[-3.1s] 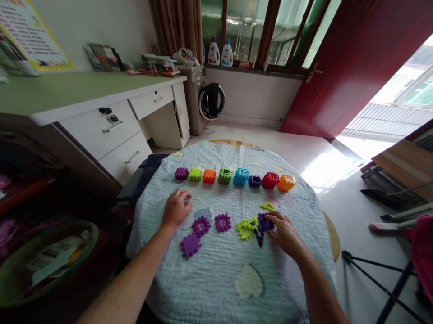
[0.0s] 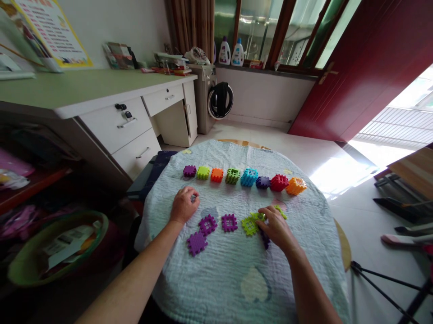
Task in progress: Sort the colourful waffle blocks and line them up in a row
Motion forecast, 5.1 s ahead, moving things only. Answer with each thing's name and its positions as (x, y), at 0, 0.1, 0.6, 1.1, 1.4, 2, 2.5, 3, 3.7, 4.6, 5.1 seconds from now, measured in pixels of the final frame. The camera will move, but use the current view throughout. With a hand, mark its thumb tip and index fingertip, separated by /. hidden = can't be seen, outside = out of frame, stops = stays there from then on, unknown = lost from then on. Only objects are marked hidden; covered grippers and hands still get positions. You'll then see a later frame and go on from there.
lime square waffle tile: (250, 226) (250, 226) (244, 220) (240, 201) (238, 200) (204, 172) stops
lime triangular waffle tile: (280, 212) (280, 212) (280, 212) (280, 212) (280, 212) (280, 212) (280, 212) (280, 212) (268, 207) (268, 210) (266, 211)
right hand: (259, 219)/(256, 213) (260, 218)/(260, 207) (249, 225)/(246, 225) (247, 200)/(246, 192) (239, 207)/(241, 200) (205, 178)/(207, 171) (201, 175)/(204, 169) (251, 202)/(249, 198) (270, 210)/(268, 202) (274, 209)/(271, 204) (268, 216)/(267, 205)

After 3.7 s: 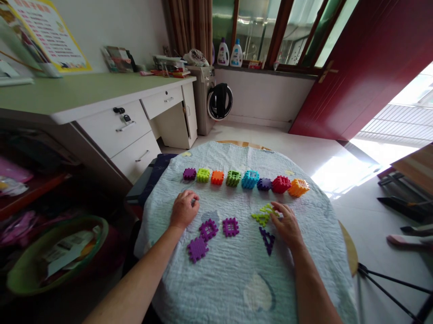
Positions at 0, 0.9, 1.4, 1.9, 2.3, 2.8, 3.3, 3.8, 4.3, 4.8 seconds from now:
lime triangular waffle tile: (270, 210) (271, 213) (268, 214) (265, 214) (265, 216) stops
right hand: (272, 213)/(270, 204) (277, 212)/(273, 207) (271, 219)/(269, 208) (270, 220)/(265, 209) (267, 221)/(264, 213) (265, 223)/(262, 213) (262, 221)/(259, 213) (271, 222)/(264, 214) stops

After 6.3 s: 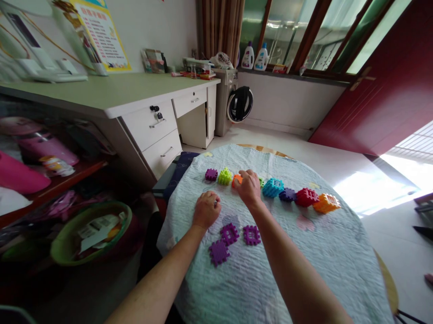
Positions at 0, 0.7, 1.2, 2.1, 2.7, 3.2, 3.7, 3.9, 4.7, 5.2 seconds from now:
dark blue triangular waffle tile: hidden (290, 253) (283, 242) (294, 199) (288, 193) stops
solid purple waffle tile: (219, 252) (219, 252) (219, 252) (219, 252) (219, 252) (219, 252) (220, 251) (216, 248) (245, 232) (254, 232)
purple open-frame waffle tile: (229, 234) (229, 234) (229, 234) (229, 234) (229, 234) (229, 234) (229, 234) (229, 234) (246, 236) hidden
left hand: (216, 204)/(219, 203) (216, 203)/(219, 203) (216, 203)/(219, 203) (216, 203)/(219, 203) (216, 204)/(219, 203) (224, 211)/(226, 209) (220, 261)/(225, 233) (216, 254)/(224, 227) (246, 241)/(249, 221) (257, 246)/(258, 225)
right hand: (238, 179)/(238, 175) (291, 250)/(293, 251) (289, 240)/(288, 235) (292, 203)/(294, 197) (290, 193)/(291, 192) (283, 220)/(282, 217) stops

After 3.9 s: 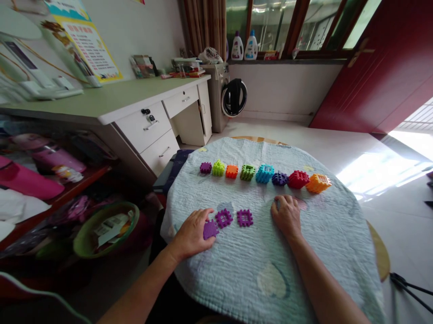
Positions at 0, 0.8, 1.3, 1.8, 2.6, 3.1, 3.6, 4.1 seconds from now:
solid purple waffle tile: (210, 230) (237, 215) (247, 215) (247, 216) (248, 217) (209, 184) (203, 162) (206, 163)
purple open-frame waffle tile: (223, 218) (238, 219) hidden hidden hidden hidden hidden hidden
left hand: (211, 236)/(216, 212) (239, 223)/(241, 205) (250, 227)/(250, 208) (249, 224)/(249, 211) (246, 225)/(247, 214) (211, 191)/(212, 180) (204, 169)/(206, 160) (205, 171)/(209, 162)

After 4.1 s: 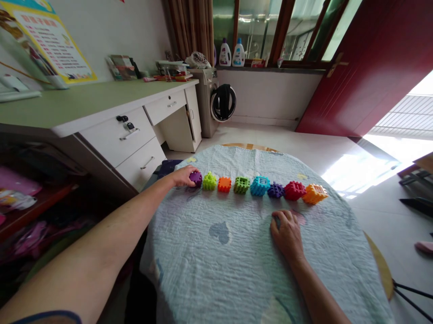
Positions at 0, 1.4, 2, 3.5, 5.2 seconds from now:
stack of purple waffle tiles: (196, 181) (196, 181) (196, 181) (196, 181) (212, 191)
stack of lime waffle tiles: (210, 182) (210, 182) (210, 182) (210, 182) (224, 191)
stack of orange waffle tiles: (224, 184) (224, 184) (224, 184) (224, 184) (234, 184)
stack of dark blue waffle tiles: (275, 191) (275, 191) (275, 191) (275, 191) (264, 188)
stack of red waffle tiles: (294, 191) (294, 191) (294, 191) (294, 191) (269, 194)
stack of yellow-orange waffle tiles: (315, 194) (315, 194) (315, 194) (315, 194) (284, 201)
left hand: (195, 185)/(199, 175) (203, 226)/(195, 202) (208, 232)/(207, 221) (201, 231)/(205, 221) (217, 187)/(213, 182)

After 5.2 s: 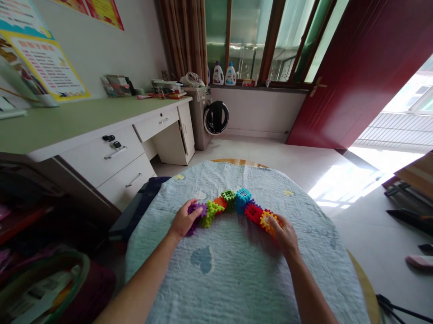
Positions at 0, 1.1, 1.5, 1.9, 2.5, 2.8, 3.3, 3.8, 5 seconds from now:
stack of purple waffle tiles: (196, 213) (225, 248) (225, 248) hidden hidden hidden hidden hidden hidden
stack of lime waffle tiles: (210, 212) (227, 216) hidden hidden hidden hidden hidden hidden hidden
stack of orange waffle tiles: (220, 204) (216, 208) stops
stack of green waffle tiles: (229, 197) (236, 193) (241, 203) (227, 239) (229, 236) (226, 223) (219, 218) hidden hidden
stack of turquoise waffle tiles: (243, 200) (245, 194) (255, 214) (273, 235) hidden hidden hidden hidden hidden
stack of dark blue waffle tiles: (250, 207) hidden hidden (261, 222) (258, 224) (258, 224) hidden hidden hidden
stack of red waffle tiles: (255, 213) (251, 238) (251, 238) (251, 238) (251, 238) (251, 238) (246, 237) (254, 243) (235, 229)
stack of yellow-orange waffle tiles: (269, 221) (244, 258) (244, 258) (244, 258) (244, 258) (244, 258) (250, 268) (259, 300) (259, 300)
left hand: (201, 209)/(199, 202) (238, 190)/(237, 188) (241, 211)/(245, 196) (228, 290)/(228, 242) (234, 301)/(228, 251) (227, 266)/(226, 235) (234, 260)/(221, 224) (236, 227)/(234, 207) (228, 225)/(224, 212)
right hand: (270, 217)/(269, 217) (243, 198)/(246, 192) (253, 217)/(253, 202) (265, 219)/(259, 216) (234, 192)/(234, 184) (237, 203)/(235, 200) (235, 216)/(234, 209) (245, 218)/(242, 207) (248, 213)/(251, 202)

